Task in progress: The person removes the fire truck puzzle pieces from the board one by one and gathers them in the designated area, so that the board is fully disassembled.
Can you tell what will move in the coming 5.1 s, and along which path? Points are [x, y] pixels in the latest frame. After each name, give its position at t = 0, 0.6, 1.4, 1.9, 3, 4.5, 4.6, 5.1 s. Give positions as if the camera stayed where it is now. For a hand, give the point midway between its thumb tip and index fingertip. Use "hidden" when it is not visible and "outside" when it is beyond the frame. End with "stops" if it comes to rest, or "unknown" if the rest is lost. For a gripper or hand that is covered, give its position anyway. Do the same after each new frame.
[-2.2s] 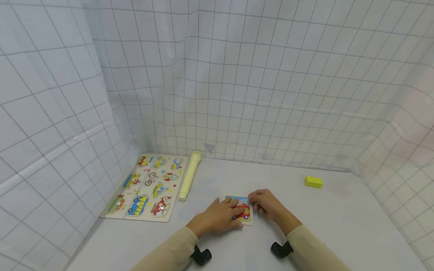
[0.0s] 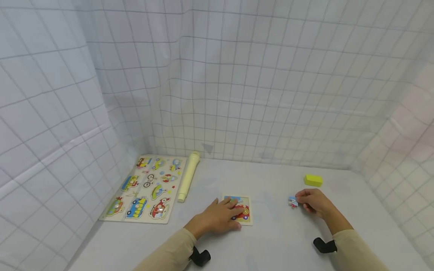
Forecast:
red and yellow puzzle piece: [245, 210] [245, 210] [245, 210] [245, 210] [279, 206] [300, 214] stops
right hand: [289, 199] [292, 200] [254, 203] [240, 206] [275, 203] [296, 211] [297, 211] [265, 207]

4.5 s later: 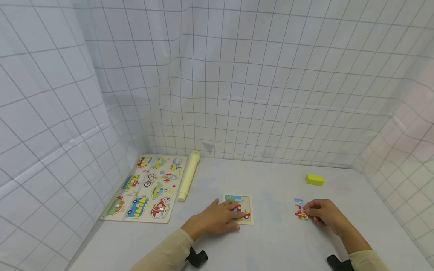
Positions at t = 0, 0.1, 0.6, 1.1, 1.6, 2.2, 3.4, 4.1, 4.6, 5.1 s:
corner puzzle piece with wheel: [247, 217] [247, 217] [247, 217] [247, 217] [246, 216] [246, 217] [277, 205] [304, 225] [307, 229] [306, 228]
right hand: [297, 210] [297, 210] [266, 206] [241, 211] [241, 212] [239, 211] [272, 202] [298, 220] [300, 225] [297, 215]

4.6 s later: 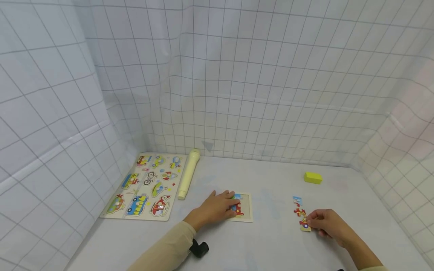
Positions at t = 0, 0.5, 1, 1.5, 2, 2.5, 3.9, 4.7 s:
blue and green edge puzzle piece: [238, 196] [238, 196] [238, 196] [238, 196] [238, 196] [237, 196] [283, 197] [282, 197]
right hand: [299, 222] [296, 212] [255, 200] [236, 197] [235, 197] [235, 194] [281, 196] [239, 198]

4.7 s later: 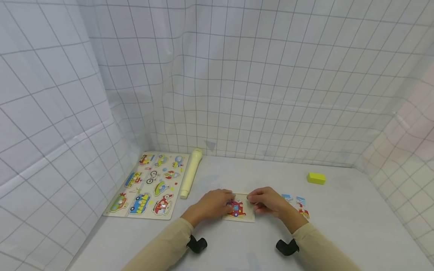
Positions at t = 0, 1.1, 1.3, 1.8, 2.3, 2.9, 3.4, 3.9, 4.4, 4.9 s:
red and blue center puzzle piece: [237, 207] [238, 206] [240, 203] [279, 205] [288, 210] stops
right hand: [241, 198] [235, 201] [238, 199] [274, 202] [283, 206] [283, 205] [263, 199] [238, 208] [235, 213] [235, 215]

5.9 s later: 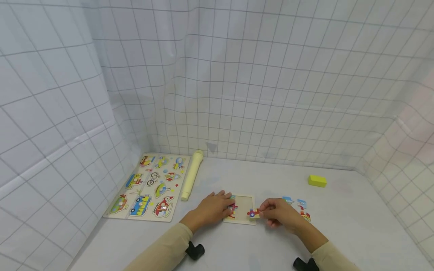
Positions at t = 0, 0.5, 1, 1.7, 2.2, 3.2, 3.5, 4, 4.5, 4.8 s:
red edge puzzle piece with wheel: [254, 214] [288, 216] [290, 224] stops
green and blue corner puzzle piece: hidden hidden hidden hidden [231, 199] [230, 198] [231, 198] [245, 199] [270, 197] [271, 198]
left hand: [226, 207] [226, 207] [227, 207] [226, 207] [224, 215] [225, 221] stops
right hand: [253, 213] [287, 216] [290, 225] [282, 211] [239, 201] [227, 202] [228, 203] [241, 201] [267, 199] [266, 199]

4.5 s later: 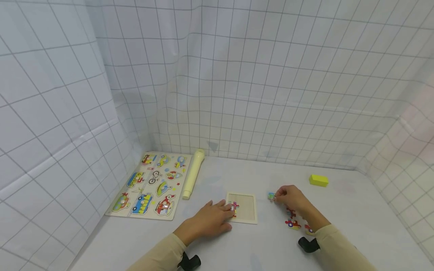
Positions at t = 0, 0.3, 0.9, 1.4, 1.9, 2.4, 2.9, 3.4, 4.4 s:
left hand: [226, 221] [226, 221] [226, 220] [226, 219] [225, 210] unknown
right hand: [268, 198] [267, 198] [238, 202] [231, 207] stops

